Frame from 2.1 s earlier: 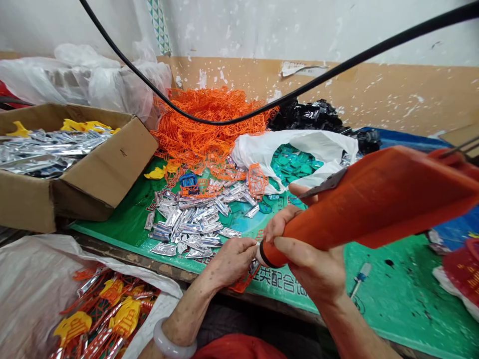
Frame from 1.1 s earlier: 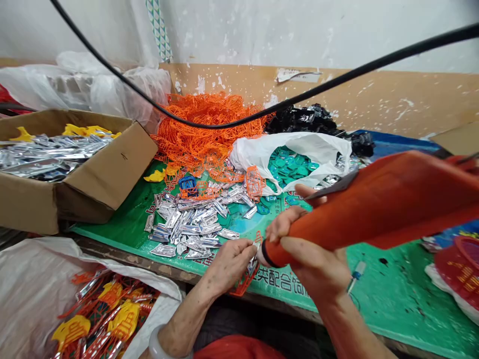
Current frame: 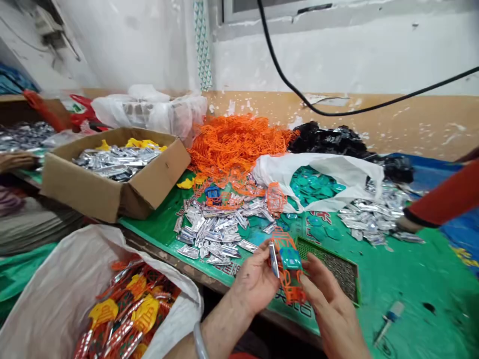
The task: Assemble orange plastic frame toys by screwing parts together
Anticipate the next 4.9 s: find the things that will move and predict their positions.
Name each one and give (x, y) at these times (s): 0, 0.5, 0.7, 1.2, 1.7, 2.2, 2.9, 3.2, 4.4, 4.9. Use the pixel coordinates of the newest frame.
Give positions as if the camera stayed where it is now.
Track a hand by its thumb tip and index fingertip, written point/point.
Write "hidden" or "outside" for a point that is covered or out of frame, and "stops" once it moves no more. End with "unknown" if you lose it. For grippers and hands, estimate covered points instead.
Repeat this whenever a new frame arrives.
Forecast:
orange plastic toy frame with teal insert: (288, 265) (287, 275) (279, 275) (247, 280) (234, 258) (265, 264) (274, 262) (278, 269) (291, 269) (297, 276)
silver plastic side piece: (248, 246) (248, 246) (248, 246) (242, 245) (258, 251) (284, 261) (286, 264) (289, 267) (293, 282) (298, 296)
left hand: (267, 245)/(268, 238) (265, 250)/(271, 251) (265, 255)/(272, 252) (241, 264)/(241, 259) (230, 244)/(229, 239) (264, 250)/(263, 245) unknown
right hand: (302, 272)/(310, 252) (299, 276)/(297, 260) (286, 279)/(286, 259) (251, 247)/(249, 248) (260, 250)/(255, 254) (282, 267)/(284, 270) (287, 272)/(287, 268) (290, 271)/(289, 273) (305, 287)/(304, 291) (316, 305)/(314, 304)

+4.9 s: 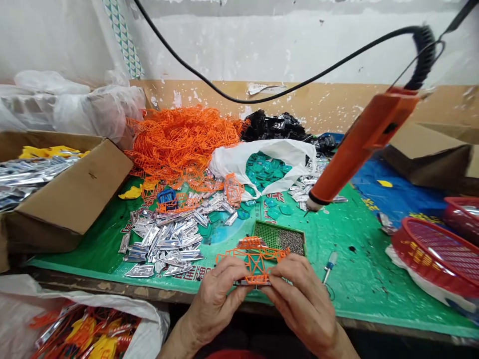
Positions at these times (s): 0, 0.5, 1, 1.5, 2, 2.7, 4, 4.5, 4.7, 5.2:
orange plastic toy frame with teal insert: (253, 263) (258, 267) (253, 268) (259, 269) (260, 268) (263, 270) (254, 284) (253, 281) stops
silver plastic side piece: (253, 283) (249, 292) (247, 296) (248, 289) (250, 287) (256, 294) hidden hidden hidden hidden
left hand: (251, 285)/(259, 280) (243, 290)/(260, 287) (245, 292)/(258, 291) (243, 291)/(244, 271) (241, 288)/(244, 268) (247, 295)/(258, 295) (250, 321)/(264, 306) (244, 312)/(262, 304) (243, 310)/(262, 303) (237, 309)/(258, 304)
right hand: (270, 285)/(266, 286) (276, 294)/(271, 294) (270, 292)/(266, 285) (277, 294)/(269, 290) (277, 291)/(269, 289) (281, 297)/(270, 294) (272, 311)/(268, 309) (268, 310)/(262, 308) (269, 308)/(261, 307) (265, 310)/(262, 315)

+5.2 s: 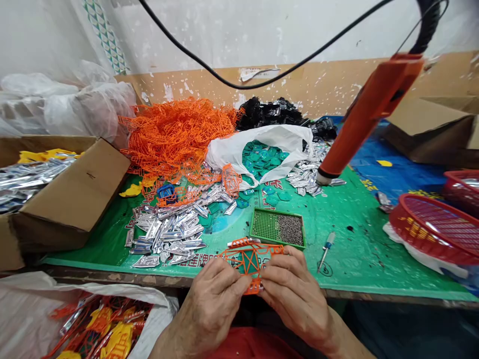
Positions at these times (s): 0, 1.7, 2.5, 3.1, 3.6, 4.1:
orange electric screwdriver: (365, 115) (355, 124) (286, 162) (280, 169) (281, 172) (284, 153)
orange plastic toy frame with teal insert: (248, 262) (229, 265) (245, 269) stops
silver plastic side piece: hidden (229, 255) (244, 261) (246, 259) stops
left hand: (237, 287)/(256, 281) (233, 265)/(241, 262) (244, 272)/(253, 271) (248, 270)/(253, 269) (247, 270)/(251, 268) (250, 270)/(260, 266)
right hand: (263, 286)/(260, 290) (366, 128)/(370, 121) (263, 186)/(271, 182) (261, 192)/(267, 193) (259, 195)/(264, 193) (278, 180)/(284, 165)

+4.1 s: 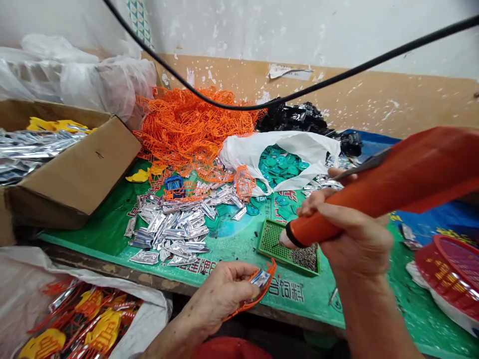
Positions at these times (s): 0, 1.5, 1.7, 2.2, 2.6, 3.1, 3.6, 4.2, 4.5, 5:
orange electric screwdriver: (382, 189) hidden (409, 251) (422, 200) (335, 196) (329, 198) (327, 200) (332, 196) (375, 223) (363, 234)
orange plastic toy frame with teal insert: (254, 290) (253, 297) (253, 298) (235, 270) (234, 254) (239, 257) (240, 257) (242, 256) (247, 259) (249, 259)
silver plastic side piece: (259, 279) (260, 283) (260, 283) (228, 259) (228, 253) (235, 259) (237, 258) (237, 258) (244, 257) (248, 258)
left hand: (259, 295)/(270, 290) (264, 298)/(273, 291) (262, 299)/(271, 293) (237, 265)/(238, 254) (239, 255)/(236, 249) (246, 259)/(242, 257) (250, 260)/(246, 259) (248, 254)/(243, 263) (252, 253)/(249, 261) (251, 257)/(252, 262)
right hand: (318, 204)/(328, 186) (304, 259)/(309, 229) (300, 262)/(304, 234) (322, 213)/(337, 195) (287, 210)/(295, 209) (284, 210)/(290, 208) (283, 211)/(288, 212) (290, 208)/(300, 203) (332, 223)/(350, 195) (305, 243)/(321, 199)

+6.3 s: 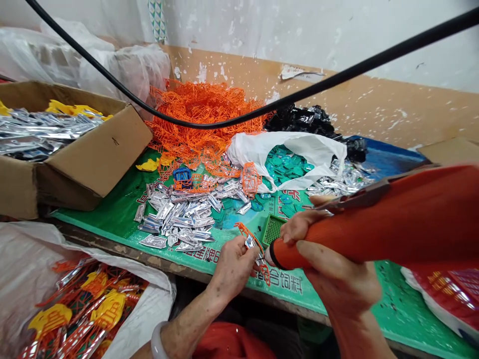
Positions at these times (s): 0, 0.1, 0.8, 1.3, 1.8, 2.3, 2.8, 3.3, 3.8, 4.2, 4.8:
orange electric screwdriver: (374, 224) (381, 230) hidden (454, 214) outside stops
orange plastic toy frame with teal insert: (254, 251) (254, 251) (253, 247) (263, 263) (243, 264) (144, 237) (133, 232) (250, 257) (277, 312) (276, 332) (263, 285)
silver plastic side piece: (254, 250) (254, 250) (250, 249) (254, 258) (231, 258) (135, 249) (133, 250) (257, 274) (269, 281) (266, 297) (264, 299)
yellow plastic toy part: (147, 166) (147, 166) (147, 166) (147, 166) (147, 166) (145, 165) (156, 160) (286, 251) (297, 265) (280, 274) (257, 260)
left hand: (260, 247)/(259, 255) (259, 248)/(258, 256) (260, 247)/(257, 253) (264, 255)/(260, 256) (246, 273)/(241, 256) (134, 244)/(148, 241) (139, 244)/(144, 233) (265, 273)/(265, 246) (278, 309)/(273, 275) (293, 329)/(298, 309) (255, 282)/(269, 285)
right hand: (298, 238)/(309, 219) (291, 240)/(302, 221) (340, 232)/(361, 200) (369, 206)/(374, 209) (294, 202)/(311, 177) (139, 175)/(141, 166) (147, 163)/(154, 159) (303, 236)/(286, 231) (321, 252)/(303, 246) (289, 270)/(278, 255) (263, 282)/(254, 248)

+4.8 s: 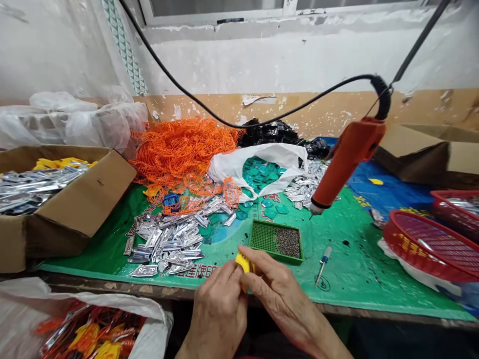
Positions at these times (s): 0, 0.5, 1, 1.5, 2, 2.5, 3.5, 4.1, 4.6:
orange plastic toy frame with teal insert: (245, 282) (255, 280) (244, 290) (243, 285) (239, 284) (241, 283) (243, 280) (244, 281) (253, 278)
yellow plastic toy part: (242, 263) (269, 278) (292, 295) (287, 286) (283, 288) (285, 286) (284, 287) (284, 284) (280, 283)
left hand: (241, 282)/(254, 283) (253, 299)/(263, 264) (274, 328)/(287, 286) (273, 332)/(290, 294) (267, 324)/(284, 288) (272, 324)/(287, 288) (267, 319)/(284, 286) (268, 315)/(285, 290) (254, 317)/(280, 283)
right hand: (241, 277)/(233, 250) (268, 308)/(270, 253) (296, 343)/(289, 265) (284, 337)/(283, 263) (279, 333)/(278, 264) (282, 330)/(282, 263) (280, 332)/(280, 264) (281, 328)/(279, 262) (271, 321)/(278, 257)

